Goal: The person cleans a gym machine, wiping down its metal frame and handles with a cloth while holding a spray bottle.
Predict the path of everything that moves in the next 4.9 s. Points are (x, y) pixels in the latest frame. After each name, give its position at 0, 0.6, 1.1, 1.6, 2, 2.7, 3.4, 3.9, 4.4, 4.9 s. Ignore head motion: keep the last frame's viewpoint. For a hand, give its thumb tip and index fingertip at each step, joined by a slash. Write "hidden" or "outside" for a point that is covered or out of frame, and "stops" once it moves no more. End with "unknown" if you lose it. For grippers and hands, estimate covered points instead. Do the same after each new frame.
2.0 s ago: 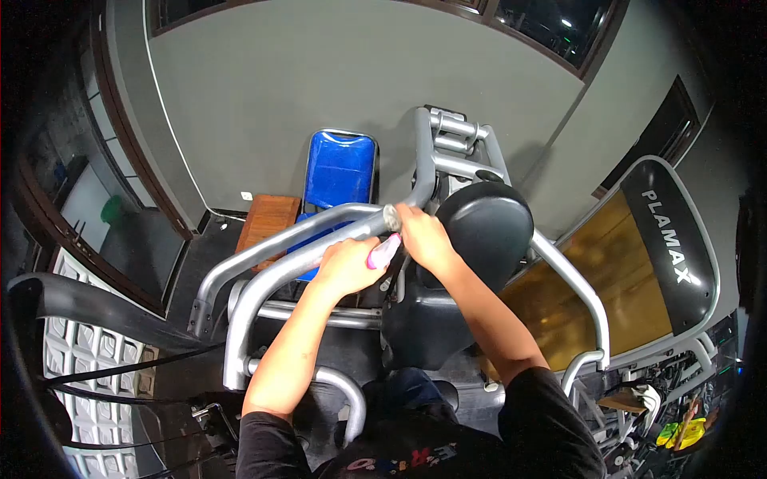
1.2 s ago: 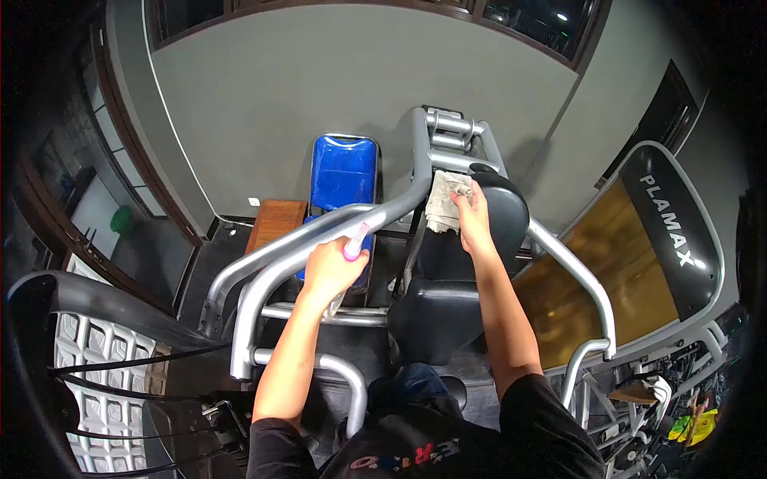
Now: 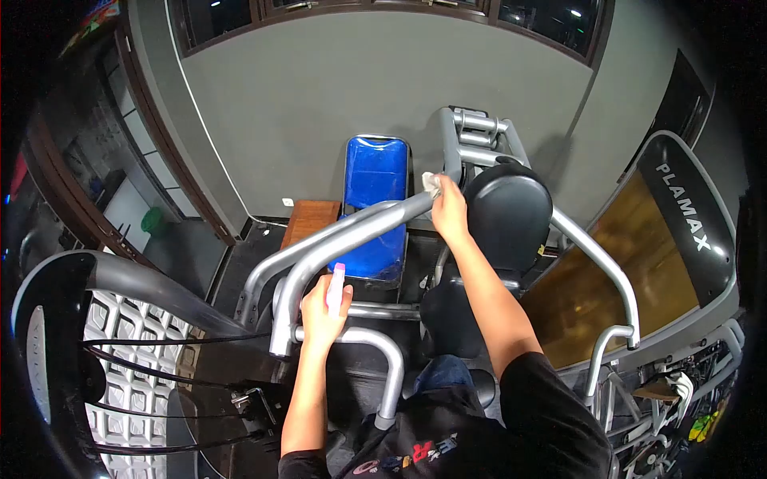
spray bottle with pink nozzle: (336, 291) (343, 292) (345, 293) (345, 292) (345, 291) (359, 276) (399, 271) (403, 265) (373, 264) (358, 273)
off-white cleaning cloth: (431, 183) (423, 174) (418, 176) (416, 181) (413, 235) (418, 264) (426, 294) (425, 299) (445, 274) (445, 256)
left hand: (351, 287)/(340, 283) (356, 289)/(345, 284) (358, 290)/(346, 285) (359, 288)/(346, 285) (360, 287)/(348, 285) (379, 276)/(368, 268) (415, 285)/(409, 269) (424, 278)/(414, 267) (393, 268)/(381, 270) (380, 273)/(370, 272)
right hand: (440, 197)/(433, 179) (431, 184)/(426, 170) (429, 191)/(420, 174) (426, 193)/(416, 181) (422, 242)/(417, 221) (427, 246)/(415, 242) (442, 289)/(419, 274) (426, 285)/(416, 285) (455, 268)/(448, 263) (453, 250)/(447, 243)

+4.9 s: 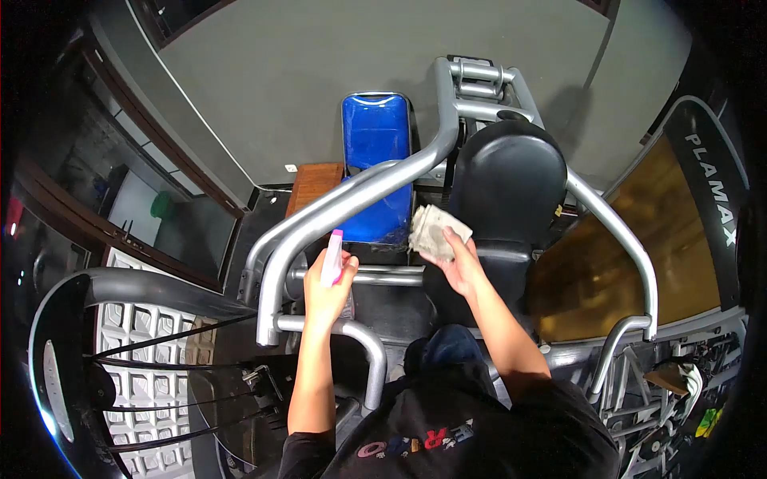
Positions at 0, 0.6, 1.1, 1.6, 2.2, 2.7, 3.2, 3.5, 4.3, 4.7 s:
spray bottle with pink nozzle: (332, 261) (325, 284) (328, 285) (329, 285) (333, 287) (335, 288) (334, 288) (334, 288) (323, 287) (344, 268)
off-white cleaning cloth: (436, 232) (397, 202) (356, 213) (326, 213) (366, 213) (395, 193) (430, 185) (350, 242) (389, 231) (396, 261)
left hand: (355, 261)/(346, 259) (344, 280)/(334, 275) (347, 281)/(335, 276) (349, 280)/(336, 274) (351, 281)/(338, 274) (352, 281)/(339, 275) (352, 280)/(339, 274) (354, 280)/(341, 275) (341, 279)/(332, 272) (374, 266)/(358, 250)
right hand: (445, 227)/(440, 216) (406, 193)/(405, 177) (368, 210)/(360, 192) (337, 224)/(325, 208) (364, 220)/(363, 205) (387, 204)/(392, 187) (422, 185)/(430, 173) (359, 245)/(354, 226) (396, 232)/(389, 219) (411, 276)/(398, 234)

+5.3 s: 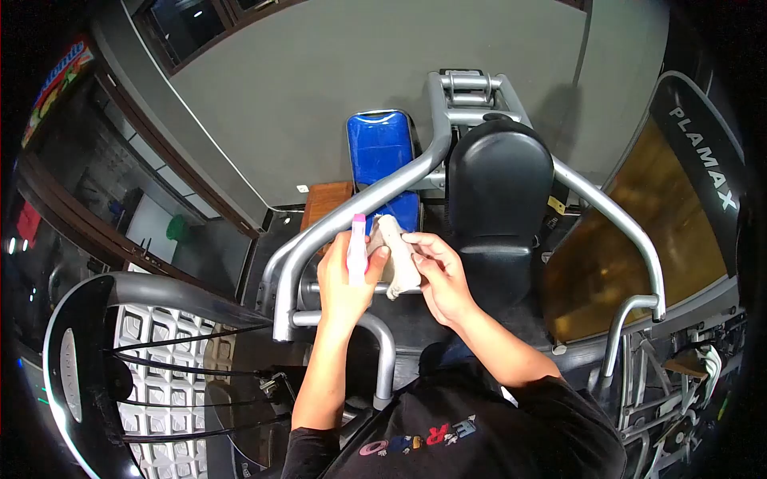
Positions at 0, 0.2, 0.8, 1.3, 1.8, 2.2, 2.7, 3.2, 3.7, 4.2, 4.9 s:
spray bottle with pink nozzle: (357, 253) (362, 252) (361, 249) (354, 249) (364, 243) (334, 246) (348, 257) (316, 274) (304, 285) stops
off-white cleaning cloth: (394, 254) (398, 255) (408, 260) (397, 250) (413, 236) (454, 233) (447, 238) (441, 203) (331, 222) (317, 225) (320, 262)
left hand: (384, 250)/(364, 239) (388, 244)/(366, 236) (389, 249)/(368, 239) (376, 242)/(363, 234) (383, 237)/(371, 225) (350, 239)/(342, 240) (359, 256)/(350, 261) (332, 265)/(326, 263) (315, 269)/(307, 267) stops
right hand: (413, 257)/(402, 237) (417, 253)/(405, 233) (416, 268)/(407, 240) (394, 299)/(402, 235) (421, 241)/(411, 223) (475, 222)/(462, 216) (457, 229)/(455, 222) (442, 193)/(447, 184) (342, 224)/(332, 210) (327, 233)/(314, 221) (328, 265)/(312, 250)

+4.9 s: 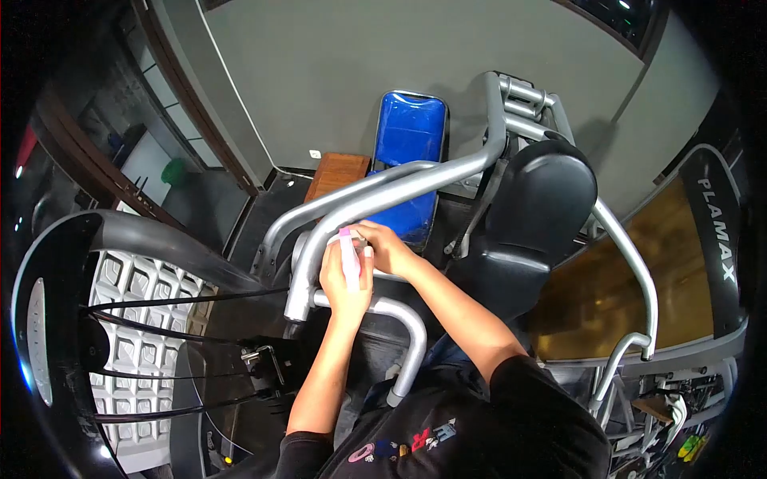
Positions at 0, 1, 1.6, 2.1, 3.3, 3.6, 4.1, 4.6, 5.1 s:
spray bottle with pink nozzle: (350, 261) (352, 261) (351, 260) (344, 261) (322, 321) (334, 339) (336, 349) (345, 352) (344, 356)
off-white cleaning cloth: (357, 238) (460, 189) (477, 173) (457, 220) (449, 162) (340, 211) (392, 219) (346, 248) (442, 158)
left hand: (365, 249)/(356, 244) (369, 248)/(358, 242) (369, 248)/(359, 242) (335, 238)/(325, 230) (337, 297)/(325, 284) (346, 320)/(343, 315) (350, 343)/(347, 338) (362, 350)/(358, 343) (364, 357)/(359, 349)
right hand: (365, 243)/(352, 224) (454, 193)/(465, 184) (470, 181)/(482, 169) (467, 216)/(469, 204) (450, 177)/(455, 158) (356, 218)/(347, 201) (399, 219)/(405, 202) (353, 246)/(351, 230) (438, 166)/(439, 152)

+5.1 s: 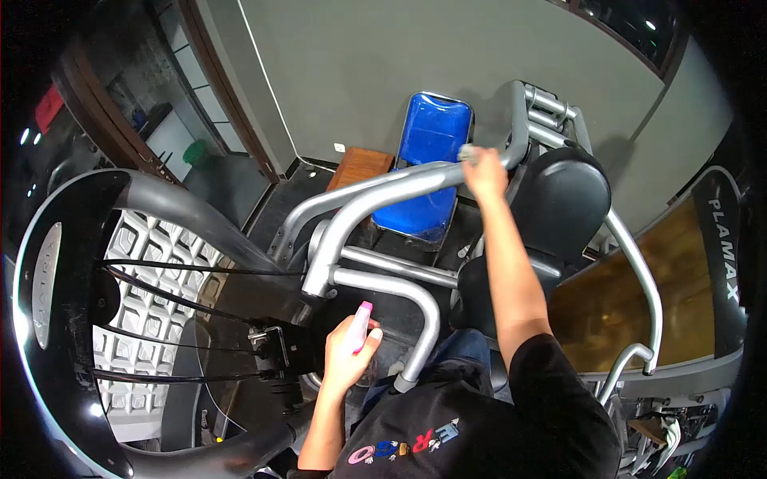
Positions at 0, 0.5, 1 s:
off-white cleaning cloth: (467, 154) (422, 160) (416, 194)
right hand: (463, 161)/(465, 149) (420, 158)/(418, 145) (420, 187)/(419, 172)

